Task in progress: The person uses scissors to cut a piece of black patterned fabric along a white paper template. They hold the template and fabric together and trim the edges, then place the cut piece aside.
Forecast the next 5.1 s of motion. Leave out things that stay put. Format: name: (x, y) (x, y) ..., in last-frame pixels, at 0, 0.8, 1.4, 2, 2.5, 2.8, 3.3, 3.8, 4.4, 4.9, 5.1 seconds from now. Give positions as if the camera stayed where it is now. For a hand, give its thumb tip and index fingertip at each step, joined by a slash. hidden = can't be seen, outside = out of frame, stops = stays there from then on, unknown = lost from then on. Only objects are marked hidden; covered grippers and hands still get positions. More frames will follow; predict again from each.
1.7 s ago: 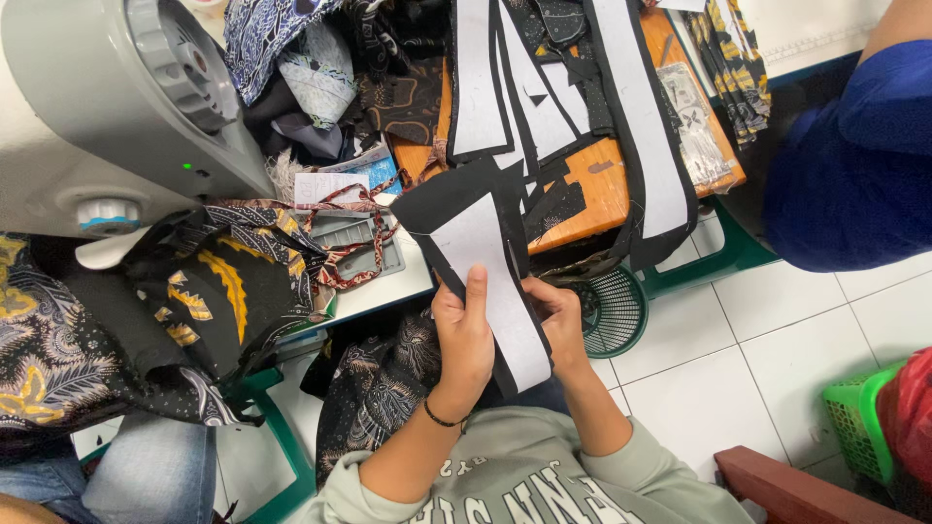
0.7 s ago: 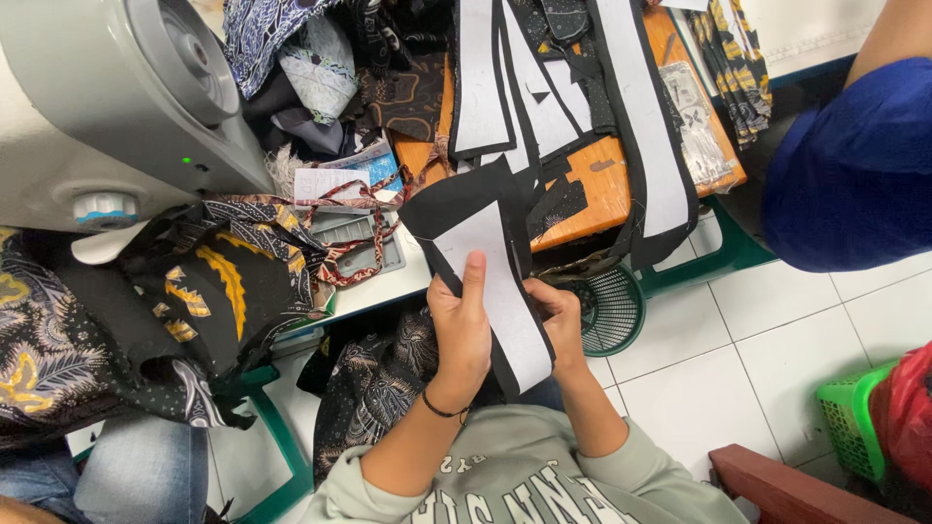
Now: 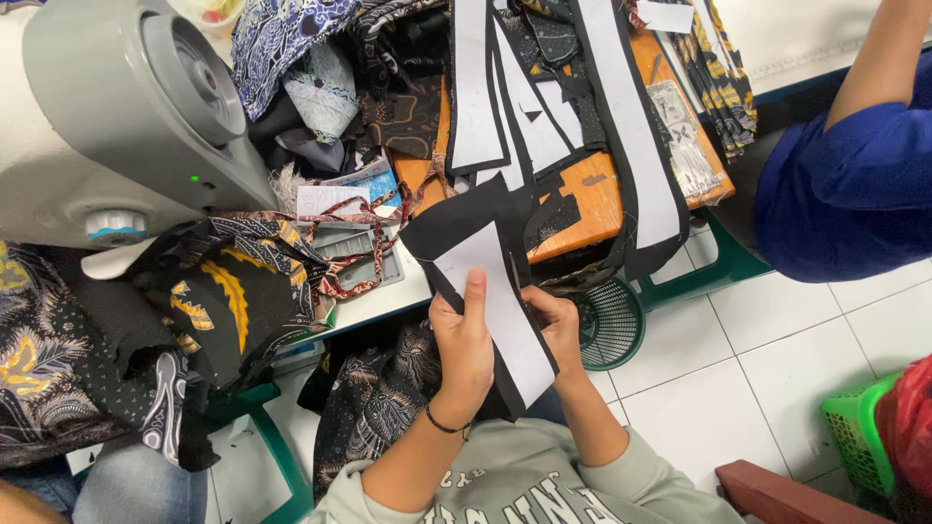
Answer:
right hand: (500, 321)/(501, 305) (497, 320)/(500, 300) (497, 319)/(500, 299) (490, 322)/(496, 304) (490, 321)/(495, 303) (488, 323)/(495, 302) (493, 313)/(499, 292) (492, 301)/(499, 283) stops

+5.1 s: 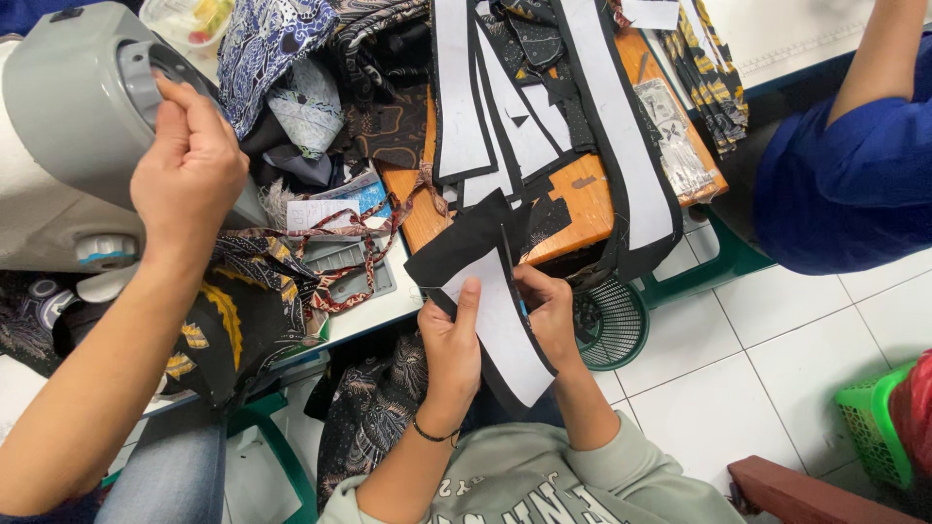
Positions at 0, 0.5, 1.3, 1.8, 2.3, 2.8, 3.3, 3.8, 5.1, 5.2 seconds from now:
black fabric strip with white template: (497, 313) (494, 305) (493, 274) (490, 248) (471, 240) (425, 259) (429, 266) (435, 268) (446, 279) (446, 279)
scissors with blue and black handles: (518, 297) (515, 284) (518, 248) (514, 215) (525, 209) (560, 223) (529, 247) (513, 271) stops
left hand: (470, 284)/(482, 277) (467, 282)/(479, 275) (474, 249)/(486, 244) (473, 213)/(484, 210) (450, 195)/(462, 191) (411, 199)/(420, 198) (423, 229)/(432, 224) (433, 250)/(437, 238) (445, 255)/(449, 240) (445, 254)/(449, 241)
right hand: (488, 308)/(492, 287) (485, 304)/(489, 280) (496, 262)/(498, 243) (503, 226)/(498, 212) (510, 218)/(501, 230) (527, 229)/(546, 204) (517, 274)/(511, 266) (511, 300)/(494, 293) (497, 302)/(496, 284) (497, 301)/(496, 283)

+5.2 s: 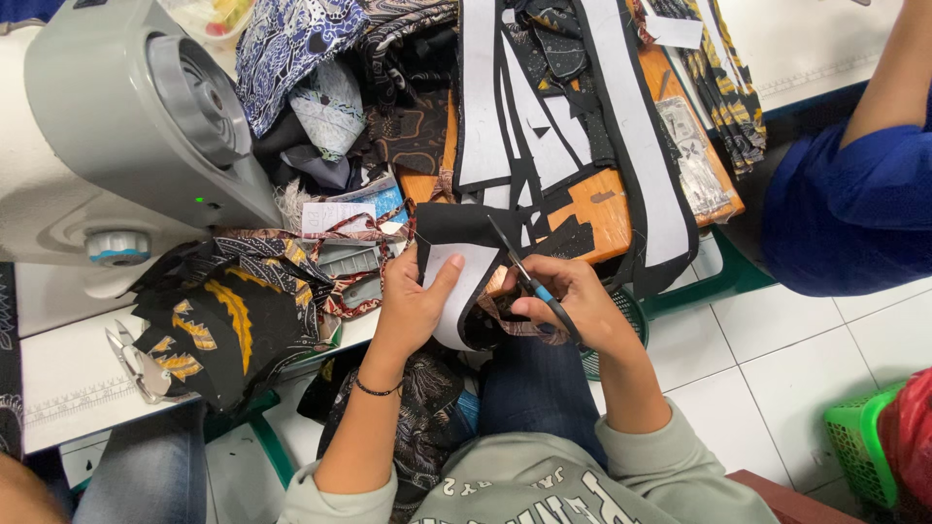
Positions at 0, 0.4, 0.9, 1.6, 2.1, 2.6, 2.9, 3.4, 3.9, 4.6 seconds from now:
black fabric strip with white template: (459, 284) (459, 283) (463, 286) (474, 292) (452, 365) (443, 381) (445, 376) (458, 382) (459, 382) (472, 384)
scissors with blue and black handles: (526, 277) (526, 276) (525, 274) (567, 247) (607, 246) (560, 273) (521, 317) (509, 324) stops
left hand: (459, 259)/(463, 245) (459, 259)/(461, 242) (463, 265)/(467, 257) (342, 173)/(349, 152) (190, 98)/(167, 76) (159, 76)/(148, 73) (437, 297)/(477, 295) (439, 325)/(465, 314) (443, 325)/(469, 319) (453, 326)/(479, 319)
right hand: (512, 309)/(509, 290) (509, 308)/(512, 289) (507, 304)/(507, 284) (536, 277)/(533, 244) (551, 289)/(564, 252) (522, 303)/(528, 265) (495, 354)/(493, 315) (484, 353)/(481, 309) (487, 353)/(486, 325) (481, 349)/(477, 309)

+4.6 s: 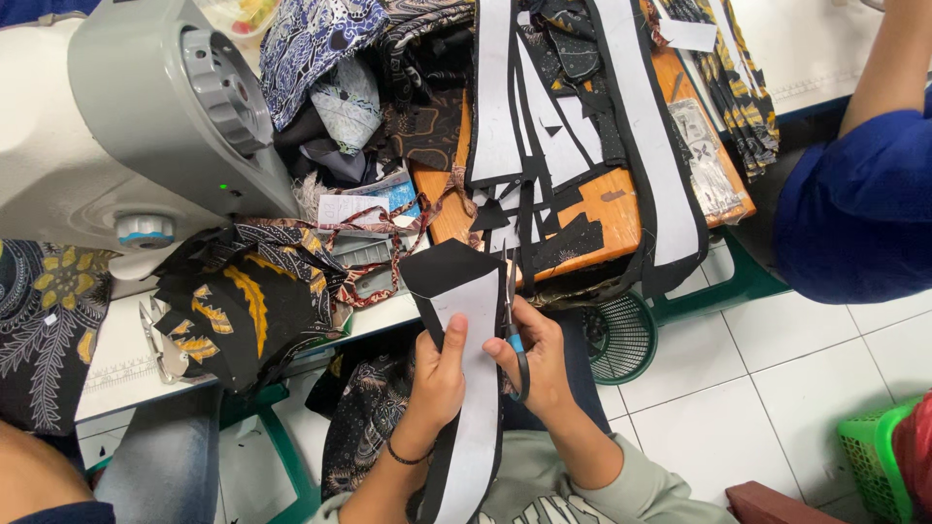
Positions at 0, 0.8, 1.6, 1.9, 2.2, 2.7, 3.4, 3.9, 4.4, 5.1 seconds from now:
black fabric strip with white template: (475, 378) (476, 379) (479, 384) (479, 385) (479, 385) (476, 388) (464, 378) (484, 302) (441, 315) (392, 321)
scissors with blue and black handles: (511, 323) (503, 325) (506, 328) (505, 328) (505, 329) (502, 331) (575, 287) (641, 245) (599, 289) (524, 357)
left hand: (459, 320)/(484, 315) (451, 321)/(477, 312) (455, 328)/(482, 320) (456, 329)/(482, 322) (455, 329)/(481, 323) (453, 332)/(475, 323) (438, 316)/(476, 304) (359, 339)/(417, 349) (361, 361)/(444, 296) (413, 322)/(442, 299)
right hand: (485, 344)/(483, 305) (476, 349)/(473, 313) (476, 346)/(475, 313) (475, 345)/(476, 313) (473, 342)/(477, 321) (473, 345)/(475, 330) (536, 307)/(534, 275) (583, 269)/(603, 239) (544, 310)/(565, 284) (495, 391)/(499, 351)

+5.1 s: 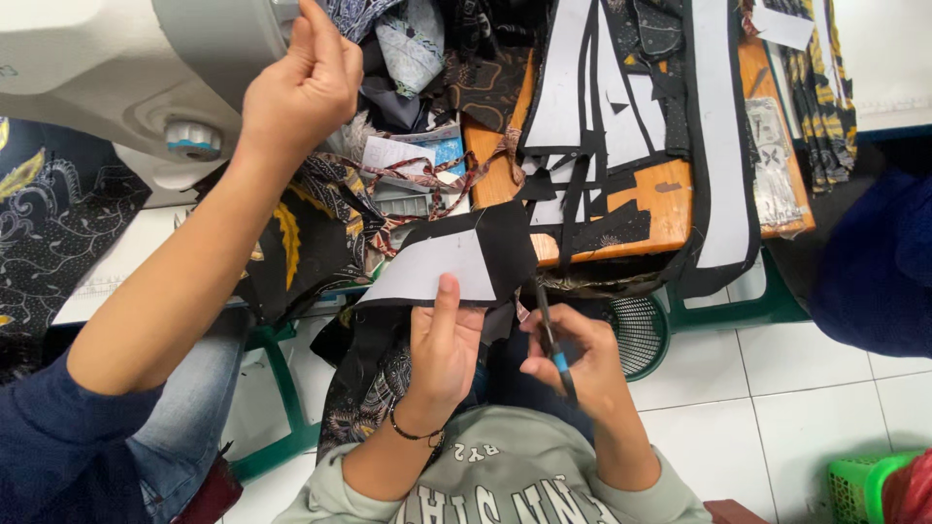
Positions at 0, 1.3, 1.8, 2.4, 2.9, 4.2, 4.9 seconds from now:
black fabric strip with white template: (422, 277) (439, 266) (445, 266) (444, 267) (422, 238) (427, 233) (444, 218)
scissors with blue and black handles: (550, 338) (534, 321) (539, 322) (533, 323) (553, 311) (559, 165) (571, 150)
left hand: (444, 281)/(476, 263) (465, 271)/(502, 285) (470, 277)/(503, 284) (462, 275)/(492, 296) (437, 240)/(467, 229) (459, 218)/(471, 210) (477, 210)/(497, 214)
right hand: (516, 366)/(525, 327) (508, 342)/(513, 317) (510, 344)/(517, 317) (504, 342)/(515, 318) (526, 328)/(546, 300) (539, 177)/(541, 176) (546, 172)/(567, 166)

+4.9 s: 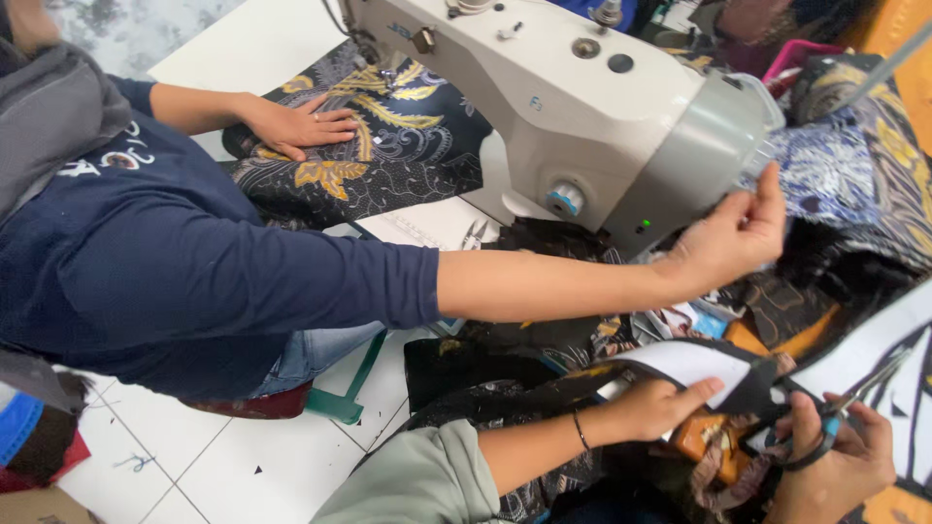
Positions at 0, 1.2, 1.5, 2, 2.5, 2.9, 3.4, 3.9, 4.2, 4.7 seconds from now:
black fabric strip with white template: (670, 364) (683, 435) (670, 440) (668, 440) (670, 443) (682, 448) (689, 450) (692, 454) (690, 452) (682, 452)
scissors with blue and black handles: (836, 409) outside outside outside outside outside outside stops
left hand: (715, 386)/(718, 399) (711, 457)/(727, 449) (704, 470)/(720, 475) (701, 469)/(725, 467) (705, 471)/(726, 469) (717, 477)/(741, 479) (719, 478)/(745, 484) stops
right hand: (793, 405)/(818, 416) outside outside outside outside outside outside outside outside outside

